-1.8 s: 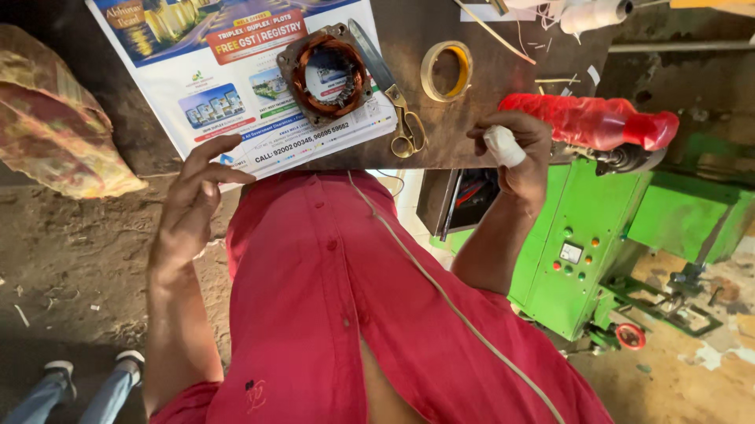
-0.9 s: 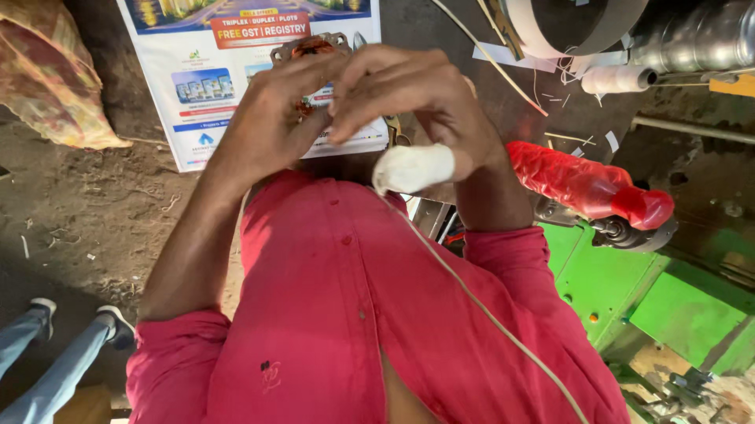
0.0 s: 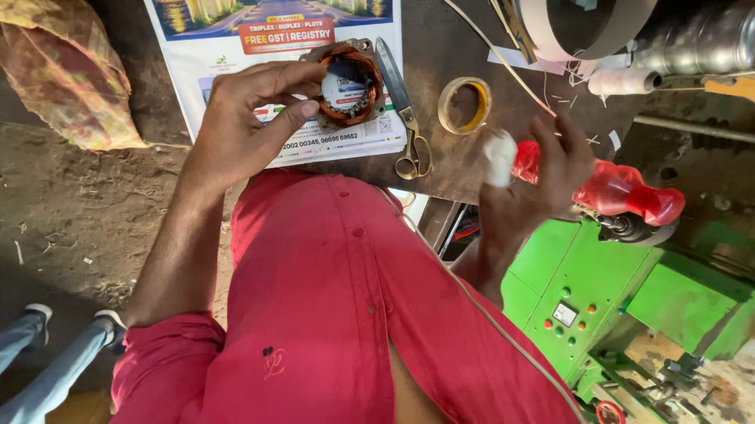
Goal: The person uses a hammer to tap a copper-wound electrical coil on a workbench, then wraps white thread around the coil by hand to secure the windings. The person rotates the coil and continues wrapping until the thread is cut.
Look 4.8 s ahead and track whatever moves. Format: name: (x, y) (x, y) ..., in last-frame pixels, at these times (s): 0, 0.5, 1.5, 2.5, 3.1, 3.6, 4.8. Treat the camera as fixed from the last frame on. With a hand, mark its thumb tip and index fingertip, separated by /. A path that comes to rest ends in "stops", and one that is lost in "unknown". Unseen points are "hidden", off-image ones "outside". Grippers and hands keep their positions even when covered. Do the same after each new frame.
left hand: (312, 105)/(319, 64) (341, 104)/(347, 66) (364, 117)/(384, 71) (349, 100)/(362, 42) (351, 102)/(360, 58) (341, 74)/(339, 44) (346, 62)/(361, 59)
right hand: (478, 139)/(521, 118) (375, 136)/(378, 118) (402, 94)/(390, 91) (355, 126)/(356, 103) (370, 116)/(372, 100) (333, 146)/(337, 116) (349, 127)/(355, 108)

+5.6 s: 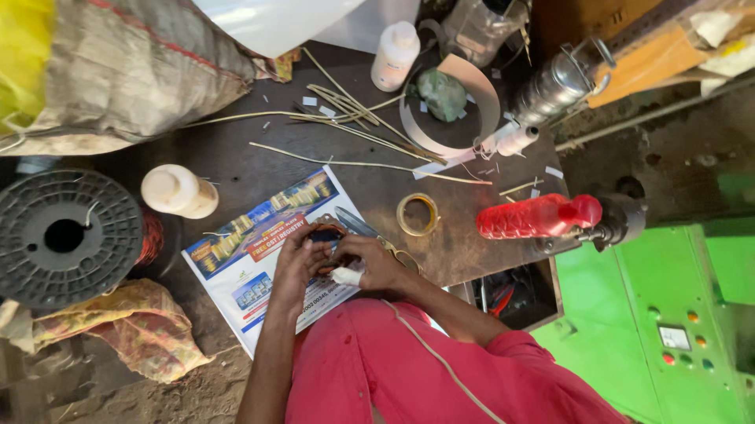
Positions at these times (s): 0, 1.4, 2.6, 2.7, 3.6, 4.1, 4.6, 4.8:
copper-wound stator coil: (323, 246) (331, 245) (328, 240) (327, 238) (329, 234) stops
brown insulation strip: hidden hidden (427, 291) (381, 274) (349, 245) (352, 261) (352, 254) (350, 246)
left hand: (309, 243)/(312, 228) (330, 248)/(338, 224) (341, 239)/(325, 216) (341, 241)/(325, 217) (332, 246)/(332, 232) (335, 247)/(332, 228) (332, 243)/(333, 234) (329, 244)/(333, 234)
right hand: (336, 277)/(334, 258) (409, 194)/(414, 178) (423, 260)/(438, 247) (386, 280)/(393, 272) (351, 252)/(354, 241) (346, 273)/(358, 253) (345, 265)/(358, 248) (350, 252)/(355, 243)

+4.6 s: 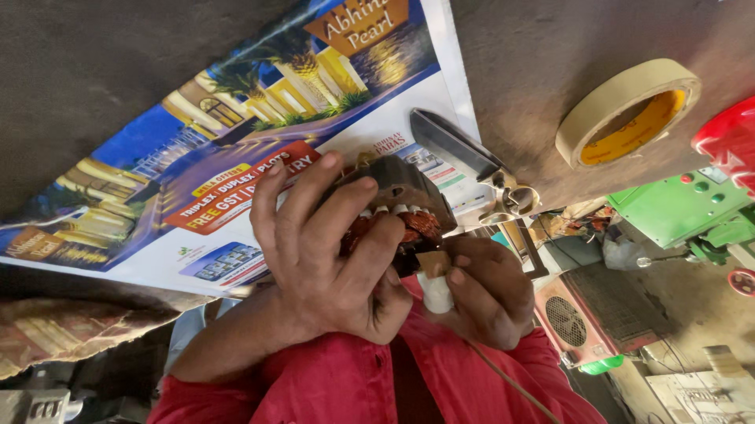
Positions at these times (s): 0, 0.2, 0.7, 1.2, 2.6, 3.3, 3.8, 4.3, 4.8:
copper-wound stator coil: (398, 214) (393, 212) (384, 209) (377, 206) (395, 225) (387, 222) (408, 229) (405, 246) (411, 235)
brown insulation strip: (433, 263) (430, 244) (429, 237) (432, 232) (451, 248) (444, 239) (442, 248) (441, 243) (440, 238)
left hand: (395, 261)/(394, 220) (388, 262)/(395, 218) (382, 262)/(396, 217) (390, 251)/(405, 215) (411, 233)/(412, 201) (404, 234)/(418, 204) (371, 269)/(384, 242) (372, 253)/(393, 238) (378, 248)/(405, 235)
right hand: (414, 278)/(456, 271) (428, 253)/(449, 256) (426, 251)/(442, 253) (423, 240)/(438, 235) (449, 257)/(460, 251) (444, 248)/(453, 255) (438, 248)/(445, 260) (462, 257)/(475, 256) (445, 257)/(453, 256)

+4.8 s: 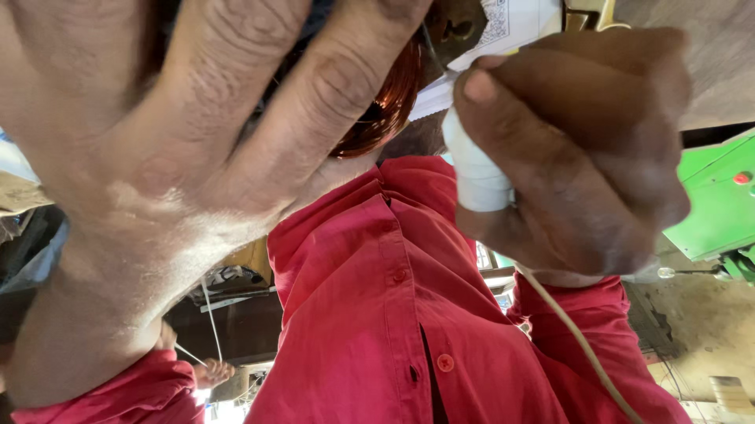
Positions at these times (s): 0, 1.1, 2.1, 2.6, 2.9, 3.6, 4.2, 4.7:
copper-wound stator coil: (377, 71) (324, 32) (315, 43) (285, 31) (300, 42) (309, 57) (374, 26) (303, 12)
brown insulation strip: (436, 59) (426, 81) (423, 71) (451, 139) (442, 142) (448, 164) (476, 164) hidden
left hand: (314, 109)/(358, 39) (303, 85)/(360, 50) (307, 87)/(356, 25) (363, 144)/(379, 136) (374, 148)/(400, 143) (355, 149)/(367, 140) (311, 191)/(313, 169) (331, 180)/(330, 148)
right hand: (441, 130)/(462, 89) (428, 147)/(438, 88) (436, 89)/(448, 58) (520, 107)/(500, 51) (509, 133)/(500, 61) (497, 155)/(535, 89) (465, 144)/(532, 88) (437, 145)/(497, 82)

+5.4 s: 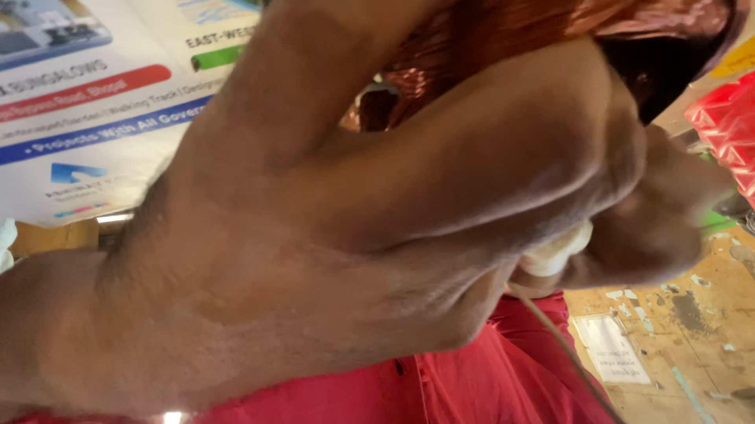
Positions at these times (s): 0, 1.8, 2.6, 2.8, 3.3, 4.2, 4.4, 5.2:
copper-wound stator coil: (531, 29) (473, 186) (483, 197) (517, 124) (510, 115) (536, 58) (537, 51) (519, 46)
brown insulation strip: hidden hidden hidden (449, 149) (438, 150) (390, 140) (401, 136) hidden
left hand: (474, 172)/(547, 143) (388, 195)/(365, 180) (372, 167)/(380, 184) (364, 172)/(369, 178) (367, 187)/(358, 160) (355, 232)/(362, 149) (339, 252)/(355, 151) (328, 231)/(299, 175)
right hand: (557, 169)/(637, 123) (521, 207)/(565, 175) (431, 156)/(446, 153) (415, 184)/(455, 160) (394, 180)/(460, 163) (436, 145)/(372, 119) (429, 134)/(351, 114) (338, 157)/(335, 140)

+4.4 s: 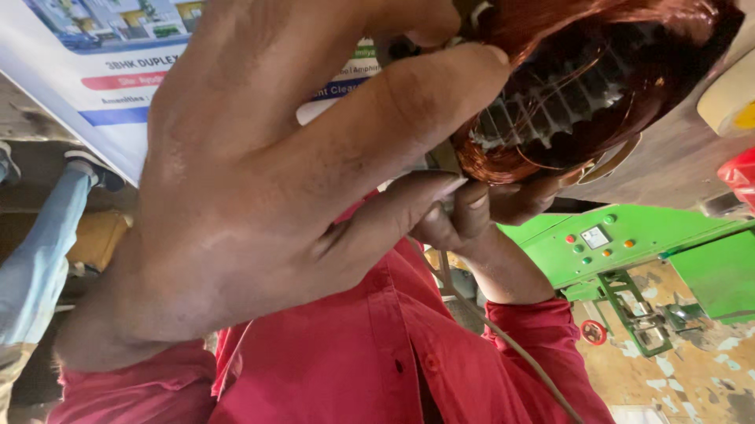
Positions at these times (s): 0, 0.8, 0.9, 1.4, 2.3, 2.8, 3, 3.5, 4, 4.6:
copper-wound stator coil: (572, 82) (558, 69) (526, 80) (493, 45) (505, 68) (520, 91) (511, 91) (492, 67) (555, 65) (551, 58)
brown insulation strip: (442, 165) hidden hidden hidden outside outside outside outside outside outside
left hand: (399, 216)/(441, 102) (408, 168)/(407, 102) (411, 152)/(395, 93) (441, 87)/(427, 76) (451, 83)/(451, 64) (514, 72)/(516, 37) (531, 71)/(527, 24) (551, 20)/outside outside outside
right hand: (469, 164)/(400, 143) (387, 174)/(390, 151) (382, 186)/(385, 157) (378, 165)/(374, 134) (376, 172)/(384, 153) (375, 161)/(380, 140) (385, 161)/(388, 147) (382, 160)/(369, 136) (377, 153)/(371, 108) (387, 154)/(383, 113)

